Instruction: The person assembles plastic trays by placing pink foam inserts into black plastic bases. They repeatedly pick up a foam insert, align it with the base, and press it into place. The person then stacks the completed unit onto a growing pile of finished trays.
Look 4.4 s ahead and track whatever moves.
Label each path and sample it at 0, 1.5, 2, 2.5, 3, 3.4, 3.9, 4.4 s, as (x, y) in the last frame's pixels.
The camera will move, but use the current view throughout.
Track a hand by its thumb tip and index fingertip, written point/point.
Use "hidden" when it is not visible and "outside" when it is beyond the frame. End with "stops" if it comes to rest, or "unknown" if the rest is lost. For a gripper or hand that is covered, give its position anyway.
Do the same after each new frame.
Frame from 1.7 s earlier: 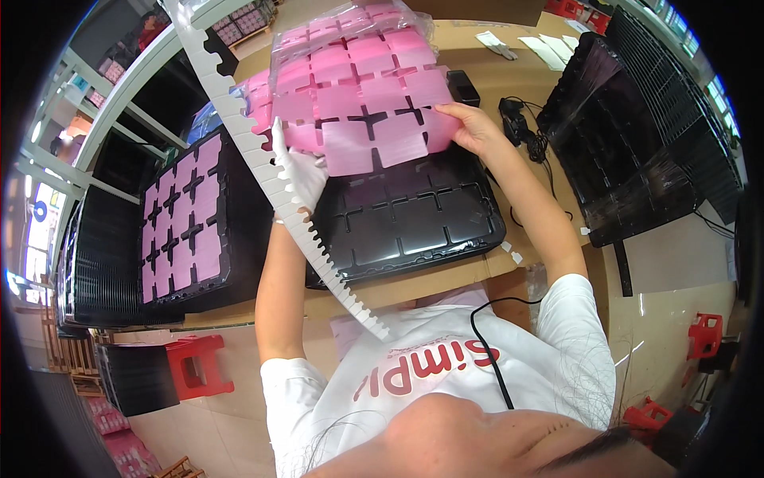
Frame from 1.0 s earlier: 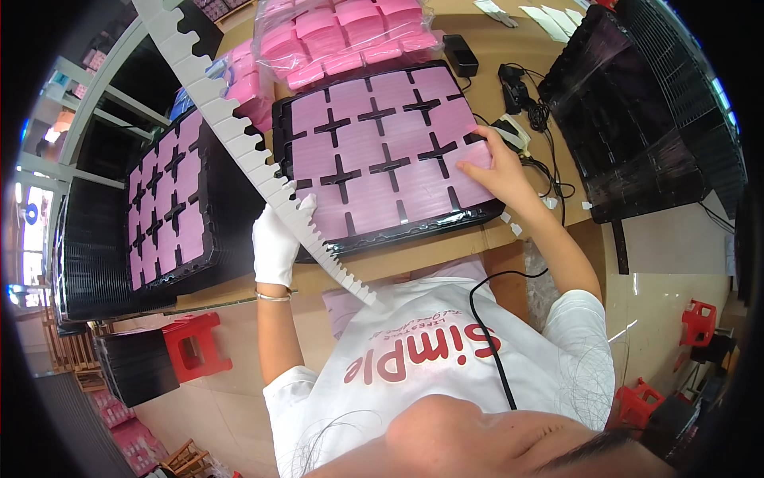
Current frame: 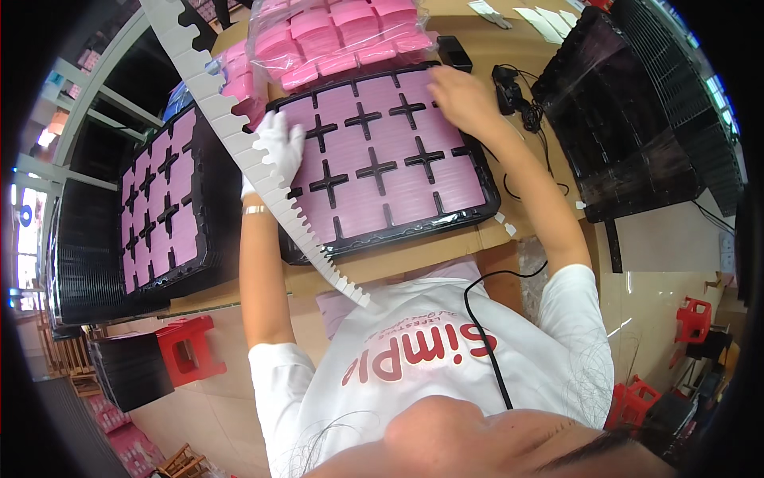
pink foam insert: (369, 147) (181, 133) (156, 192) (153, 203) stops
black plastic tray: (372, 155) (179, 144) (160, 195) (159, 206) stops
white notched adhesive tab strip: (245, 146) (245, 146) (245, 146) (245, 146) (246, 191) (187, 217) (192, 205) (202, 190)
small white adhesive tab: hidden hidden hidden hidden hidden hidden (305, 146) (305, 116)
left hand: (296, 127)/(280, 114) (118, 241)/(111, 234) (114, 279)/(105, 284) (215, 231)/(203, 206) (297, 222)/(298, 215) (245, 219)/(245, 218) (256, 231)/(254, 227) (270, 237)/(269, 236)
right hand: (432, 86)/(434, 75) (522, 188)/(507, 149) (494, 187)/(481, 152) (444, 203)/(430, 167) (356, 250)/(347, 227) (358, 257)/(357, 245) (312, 142)/(313, 140) (305, 112)/(309, 107)

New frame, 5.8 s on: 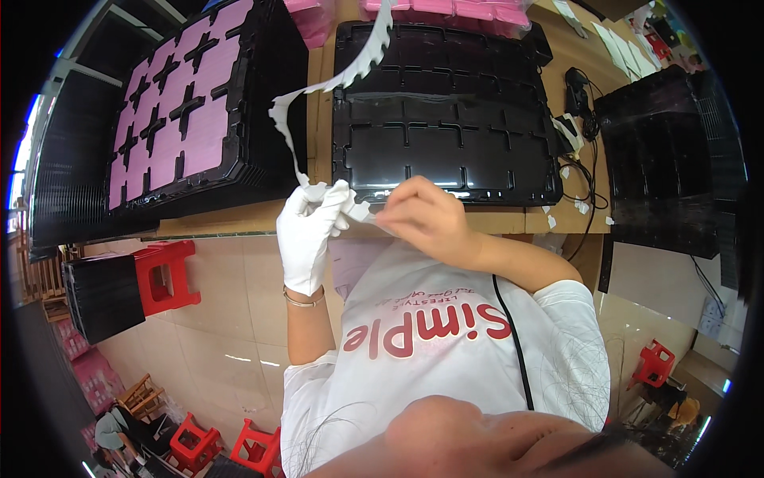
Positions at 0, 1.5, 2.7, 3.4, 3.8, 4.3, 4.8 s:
white notched adhesive tab strip: (284, 108) (348, 65) (403, 42) (505, 76) (510, 50) (495, 56) (440, 90)
left hand: (339, 190)/(336, 187) (364, 167)/(357, 166) (385, 151)/(378, 155) (439, 153)/(432, 154) (451, 162)/(441, 160) (433, 186)/(423, 181) (395, 244)/(391, 235)
right hand: (385, 230)/(387, 220) (394, 197)/(395, 190) (526, 71)/(522, 73) (480, 204)/(485, 199) (529, 167)/(535, 166) (567, 221)/(570, 217) (574, 270)/(578, 271)

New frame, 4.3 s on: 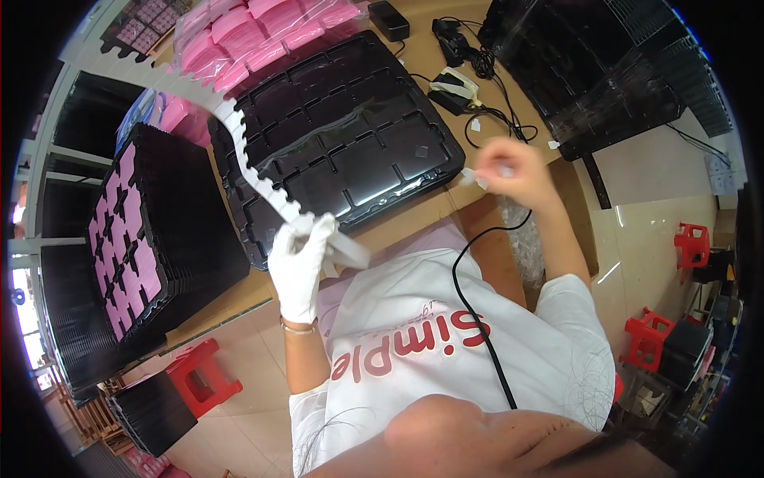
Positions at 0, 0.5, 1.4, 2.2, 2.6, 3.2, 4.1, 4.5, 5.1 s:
pink foam insert: hidden hidden hidden (255, 12) (248, 16) (247, 17) (245, 17) (242, 20) (243, 34)
white notched adhesive tab strip: (233, 122) (244, 168) (198, 158) (190, 109) (160, 122) stops
left hand: (325, 223)/(317, 223) (333, 284)/(326, 278) (322, 288)/(315, 281) (308, 270)/(299, 270) (238, 165)/(246, 172) (256, 91)/(268, 107) (247, 68)/(262, 79) (246, 71)/(262, 79) (162, 123)/(195, 95)
right hand: (485, 176)/(487, 171) (558, 206)/(562, 204) (485, 253)/(482, 249) (290, 3)/outside (280, 15)/(278, 11) (277, 20)/(277, 12) (275, 13)/(279, 9) (263, 0)/outside (325, 10)/outside

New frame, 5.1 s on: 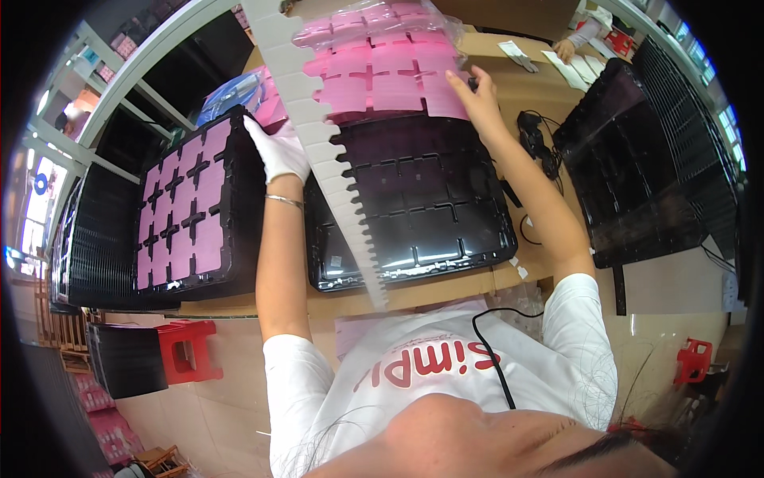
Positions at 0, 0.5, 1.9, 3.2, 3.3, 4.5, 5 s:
pink foam insert: (376, 74) (390, 158) (180, 205) stops
white notched adhesive tab strip: (320, 149) (320, 149) (320, 149) (320, 149) (320, 149) (259, 203) (291, 196)
small white adhesive tab: hidden hidden hidden hidden hidden (338, 208) (344, 194)
left hand: (267, 114)/(304, 102) (318, 207)/(307, 202) (330, 263)/(326, 241) (199, 249)/(186, 226) (234, 260)/(226, 229) (295, 241)/(299, 236) (311, 247)/(312, 246)
right hand: (445, 79)/(459, 70) (484, 194)/(491, 176) (496, 253)/(483, 231) (506, 226)/(505, 183) (500, 228)/(498, 183) (350, 208)/(349, 202) (333, 146)/(336, 140)

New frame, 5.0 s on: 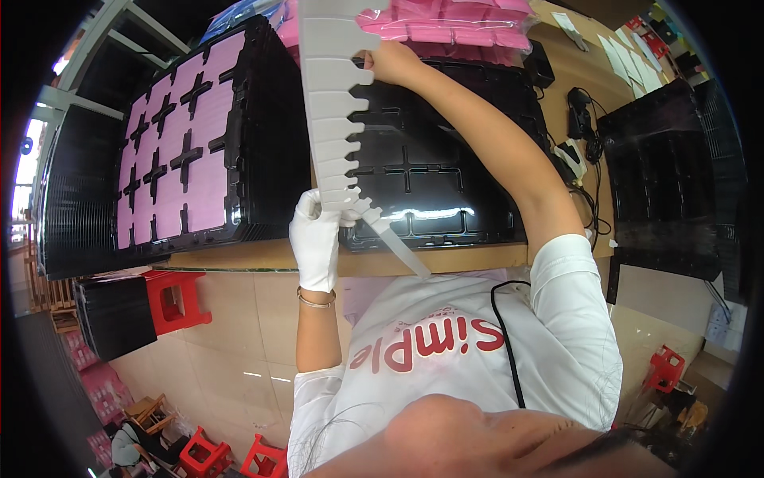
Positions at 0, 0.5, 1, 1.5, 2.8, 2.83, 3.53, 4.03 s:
white notched adhesive tab strip: (331, 131) (321, 139) (297, 160) (313, 163) (355, 106) (356, 107) (429, 135) (408, 113)
small white adhesive tab: hidden hidden hidden hidden hidden hidden (433, 209) (534, 205)
left hand: (339, 195)/(339, 193) (328, 195)/(328, 185) (315, 204)/(317, 204) (321, 212)/(325, 211) (356, 191)/(354, 183) (356, 191)/(354, 183) (410, 199)/(410, 193) (435, 203)/(428, 201)
right hand: (367, 78)/(370, 72) (390, 102)/(381, 103) (380, 231)/(383, 225) (379, 201)/(388, 195) (503, 84)/(510, 84) (503, 84)/(510, 84) (449, 213)/(444, 203) (536, 207)/(538, 204)

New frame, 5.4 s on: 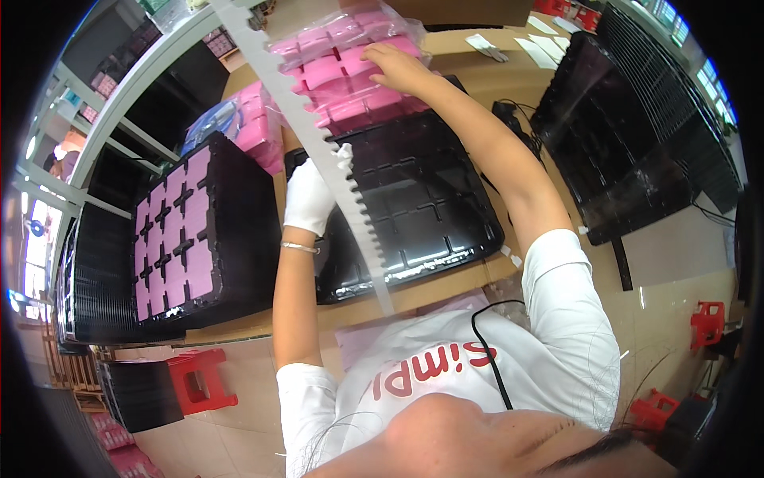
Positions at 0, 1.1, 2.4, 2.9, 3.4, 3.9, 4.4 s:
pink foam insert: (346, 69) (362, 139) (383, 194) (383, 198) (319, 191) (166, 235) (162, 254)
black plastic tray: (396, 201) (396, 201) (396, 201) (385, 204) (324, 196) (172, 237) (167, 257)
left hand: (350, 149)/(348, 173) (297, 191)/(296, 199) (313, 192)/(316, 172) (310, 281)/(293, 271) (222, 254)/(215, 237) (125, 306)/(119, 305) (300, 285)/(278, 258)
right hand: (371, 73)/(369, 65) (446, 157)/(449, 144) (429, 145)/(427, 123) (489, 237)/(484, 207) (501, 217)/(503, 172) (482, 219)/(480, 181) (425, 246)/(414, 221)

